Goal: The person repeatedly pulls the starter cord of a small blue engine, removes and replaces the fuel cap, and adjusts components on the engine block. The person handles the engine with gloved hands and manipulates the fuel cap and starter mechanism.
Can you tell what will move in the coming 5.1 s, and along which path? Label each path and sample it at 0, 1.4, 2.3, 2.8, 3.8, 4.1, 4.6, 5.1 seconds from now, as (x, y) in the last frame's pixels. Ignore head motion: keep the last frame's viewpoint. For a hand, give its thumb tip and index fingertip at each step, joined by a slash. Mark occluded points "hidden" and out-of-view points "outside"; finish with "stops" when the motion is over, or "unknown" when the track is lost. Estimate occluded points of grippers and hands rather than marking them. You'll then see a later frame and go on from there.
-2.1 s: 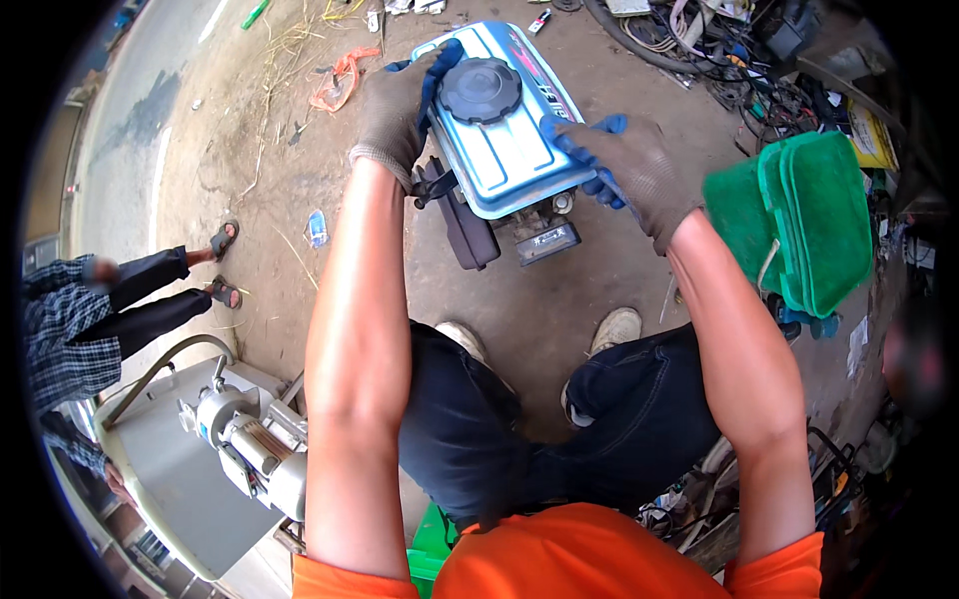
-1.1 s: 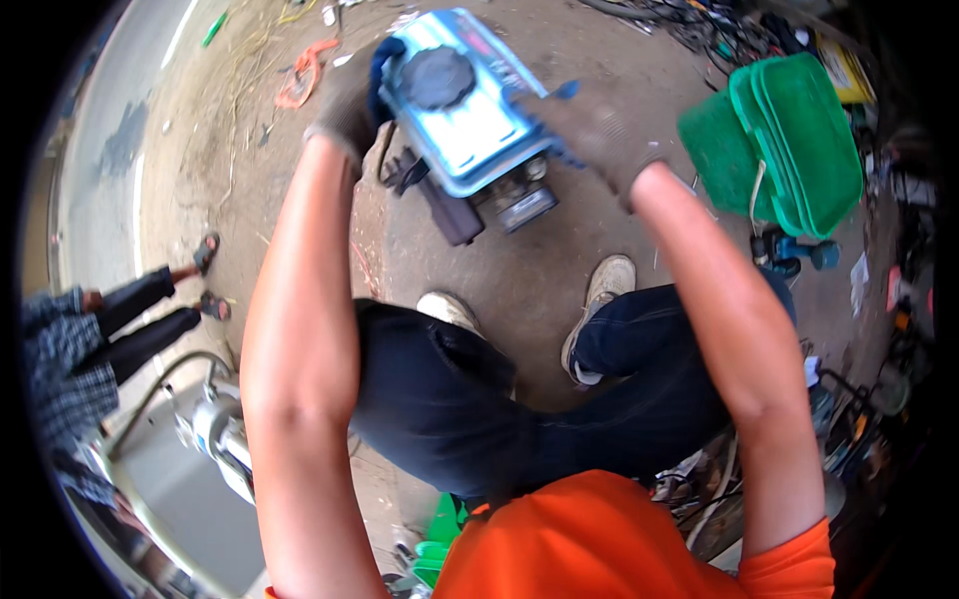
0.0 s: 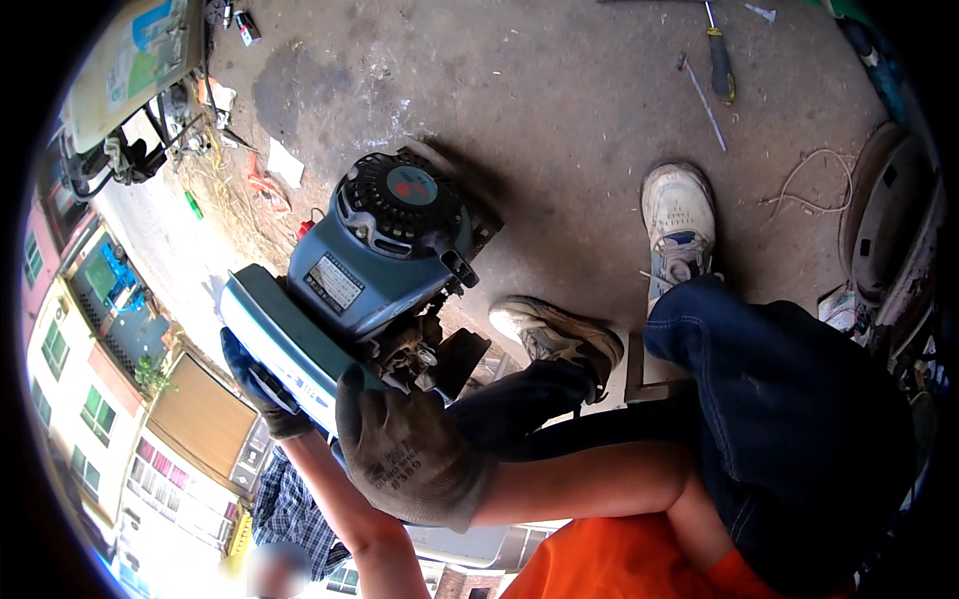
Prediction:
small blue engine: (367, 285) (330, 294) (349, 221) (353, 215) (354, 194) (354, 192) (352, 190) (350, 199)
left hand: (232, 335)/(257, 298) (239, 279)/(243, 255) (234, 239)/(241, 222) (233, 240)/(243, 223) (225, 228)/(236, 210) (227, 227)/(238, 210) (223, 227)/(233, 207) (228, 231)/(242, 215)
right hand: (361, 428)/(358, 368) (365, 344)/(376, 306) (371, 323)/(387, 297) (112, 295)/(96, 194) (570, 19)/outside (578, 10)/outside outside (567, 6)/outside

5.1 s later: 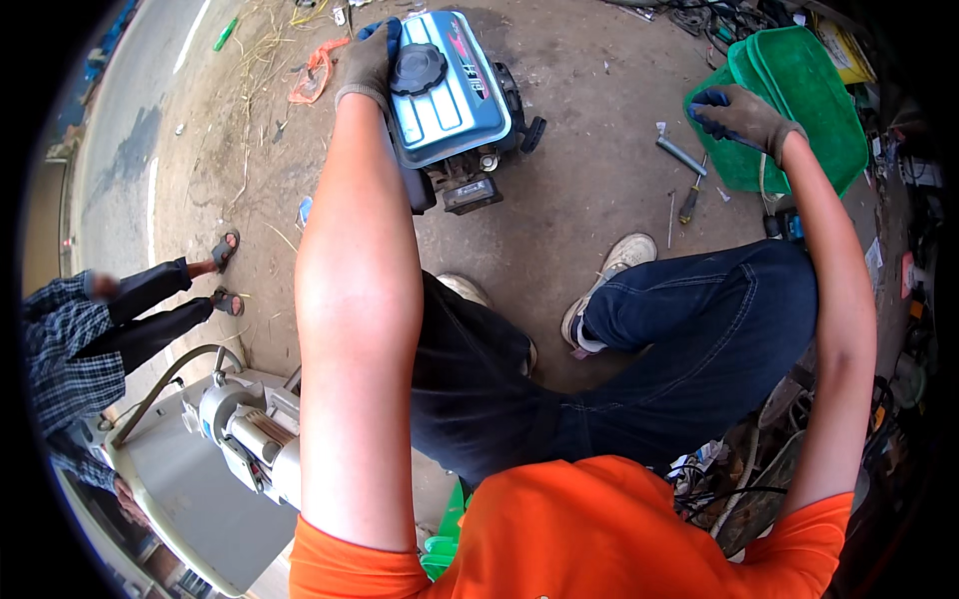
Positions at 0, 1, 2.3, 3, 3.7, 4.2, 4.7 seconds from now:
small blue engine: (453, 105) (449, 109) (445, 111) (473, 100) (477, 89) (480, 81) (495, 66)
left hand: (390, 23)/(389, 33) (387, 23)/(382, 34) (383, 27)/(385, 35) (474, 13)/(459, 9) outside (417, 61)/(398, 45) (445, 53)/(419, 40)
right hand: (692, 108)/(700, 118) (690, 108)/(697, 115) (666, 123)/(671, 113) (648, 111)/(651, 97) (489, 35)/(513, 18) (502, 46)/(537, 66) (547, 31)/outside

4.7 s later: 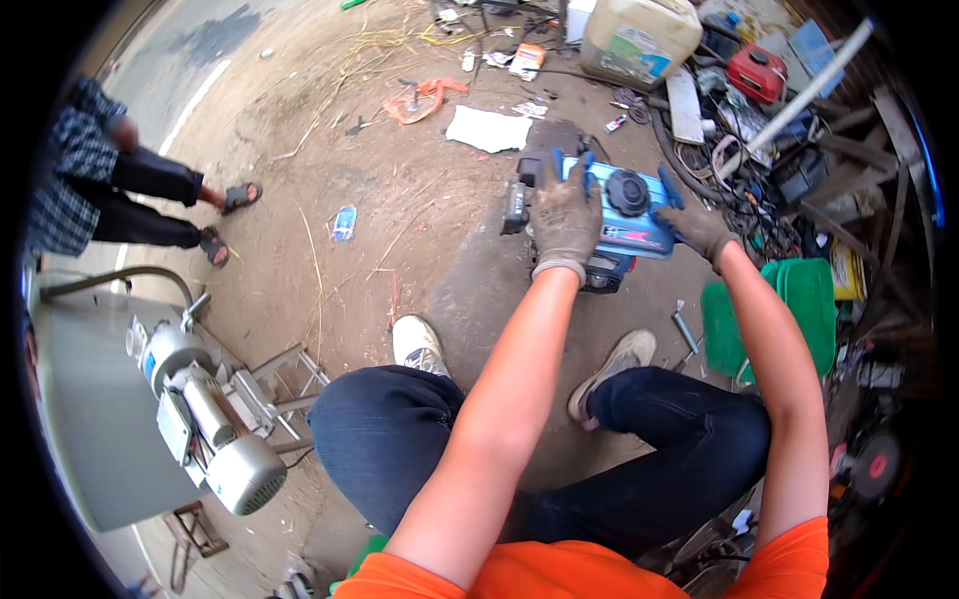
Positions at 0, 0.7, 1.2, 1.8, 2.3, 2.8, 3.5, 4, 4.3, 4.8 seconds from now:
small blue engine: (611, 214) (614, 211) (621, 212) (625, 214) (625, 213) (626, 210) (628, 211) (632, 209) (629, 207) (639, 211)
left hand: (591, 185)/(576, 160) (600, 189)/(589, 156) (606, 189)/(593, 158) (608, 178)/(598, 145) (601, 176)/(598, 153) (606, 173)/(597, 143) (624, 166)/(606, 124) (626, 168)/(595, 149) (619, 165)/(598, 160) (630, 157)/(603, 164)
right hand: (659, 207)/(666, 169) (666, 187)/(663, 172) (676, 189)/(673, 174) (674, 190)/(677, 180) (677, 192)/(679, 178) (680, 189)/(687, 176) (684, 190)/(692, 177) (683, 190)/(693, 175) (679, 188)/(691, 173) (688, 199)/(688, 221)

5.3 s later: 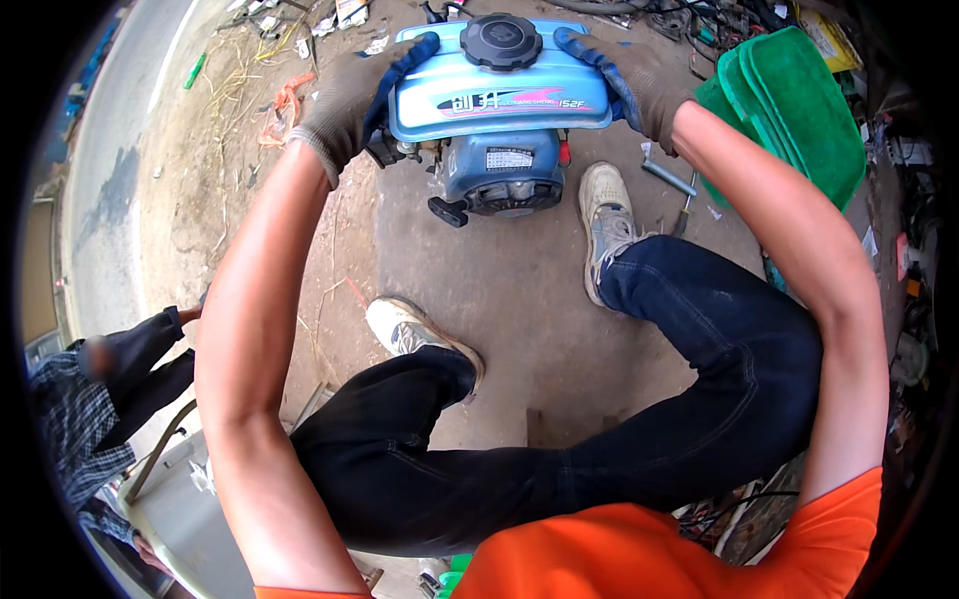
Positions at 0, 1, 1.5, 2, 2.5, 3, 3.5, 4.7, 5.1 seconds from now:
small blue engine: (501, 102) (475, 142) (469, 140) (473, 151) (473, 145) (465, 155) (473, 136) (491, 126) (492, 123)
left hand: (419, 58)/(416, 55) (398, 98)/(394, 113) (399, 93)/(391, 126) (418, 96)/(405, 125) (433, 80)/(412, 70) (408, 85)/(387, 88) (420, 197)/(432, 207) (445, 170)/(452, 189) (448, 169)/(456, 187)
right hand: (562, 38)/(565, 62) (533, 79)/(545, 100) (532, 73)/(555, 101) (542, 82)/(564, 104) (556, 79)/(562, 69) (542, 167)/(507, 38) (541, 178)/(505, 50) (555, 172)/(524, 43) (555, 167)/(526, 40)

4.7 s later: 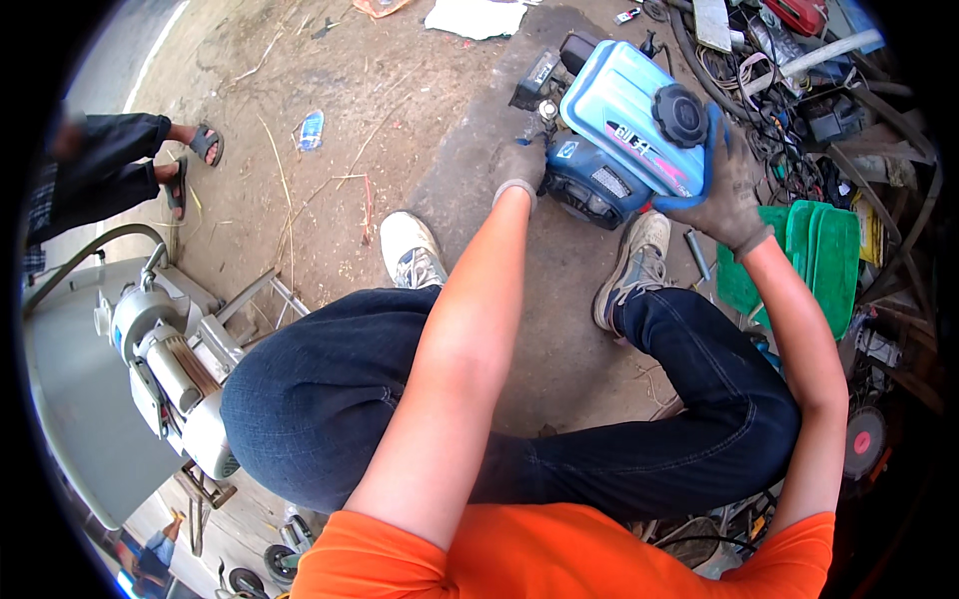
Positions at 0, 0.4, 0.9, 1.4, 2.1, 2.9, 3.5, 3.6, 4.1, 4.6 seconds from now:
small blue engine: (622, 132) (625, 131) (627, 129) (633, 132) (653, 131) (642, 141) (640, 155) (645, 154) (631, 154) (629, 168)
left hand: (536, 137)/(529, 156) (541, 137)/(534, 156) (544, 136)/(536, 155) (555, 138)/(541, 155) (592, 104)/(575, 106) (660, 119)/(628, 99) (681, 190)/(638, 139) (679, 195)/(636, 143) (665, 185)/(614, 141) (668, 178)/(615, 138)
right hand: (662, 202)/(719, 107) (665, 199)/(722, 106) (668, 199)/(723, 105) (671, 202)/(730, 109) (688, 217)/(737, 124) (765, 164)/(730, 162) (791, 165)/(770, 170) (794, 158)/(773, 160) (777, 160)/(753, 159) (779, 174)/(752, 166)

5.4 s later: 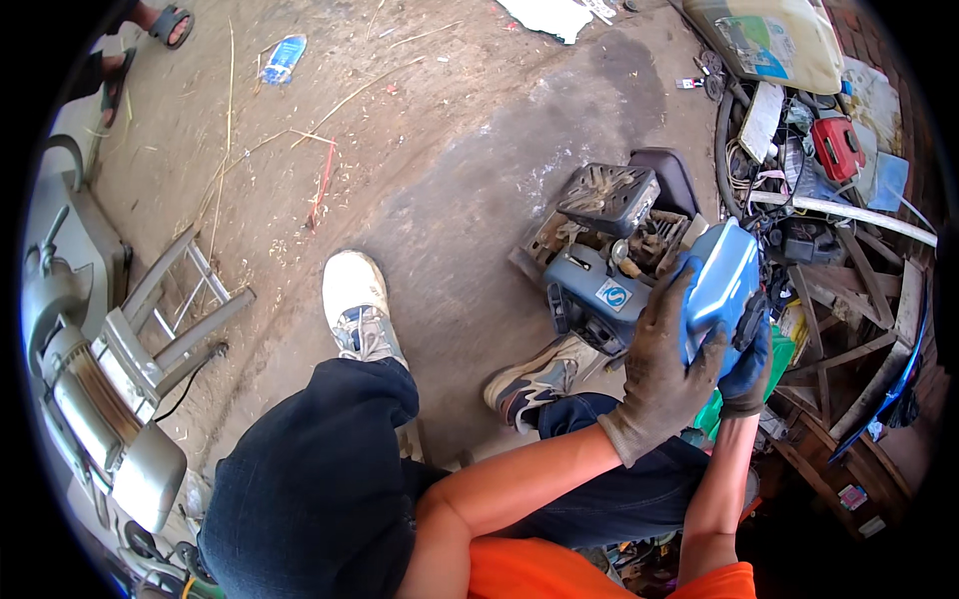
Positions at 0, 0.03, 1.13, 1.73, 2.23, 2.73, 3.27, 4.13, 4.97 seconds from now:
small blue engine: (641, 267) (640, 265) (639, 252) (635, 246) (669, 259) (650, 249) (650, 242) (641, 255) (641, 244)
left hand: (721, 329)/(688, 263) (721, 329)/(688, 262) (711, 297)/(674, 237) (696, 283)/(659, 223) (675, 255)/(653, 206) (552, 217)/(541, 196) (599, 222)/(591, 181) (726, 210)/(701, 113) (698, 170)/(679, 88)
right hand: (763, 325)/(743, 298) (761, 328)/(741, 302) (760, 316)/(740, 285) (743, 311)/(733, 284) (657, 336)/(750, 288) (645, 324)/(750, 269) (649, 318)/(751, 271) (650, 317)/(736, 260) (654, 310)/(733, 239)

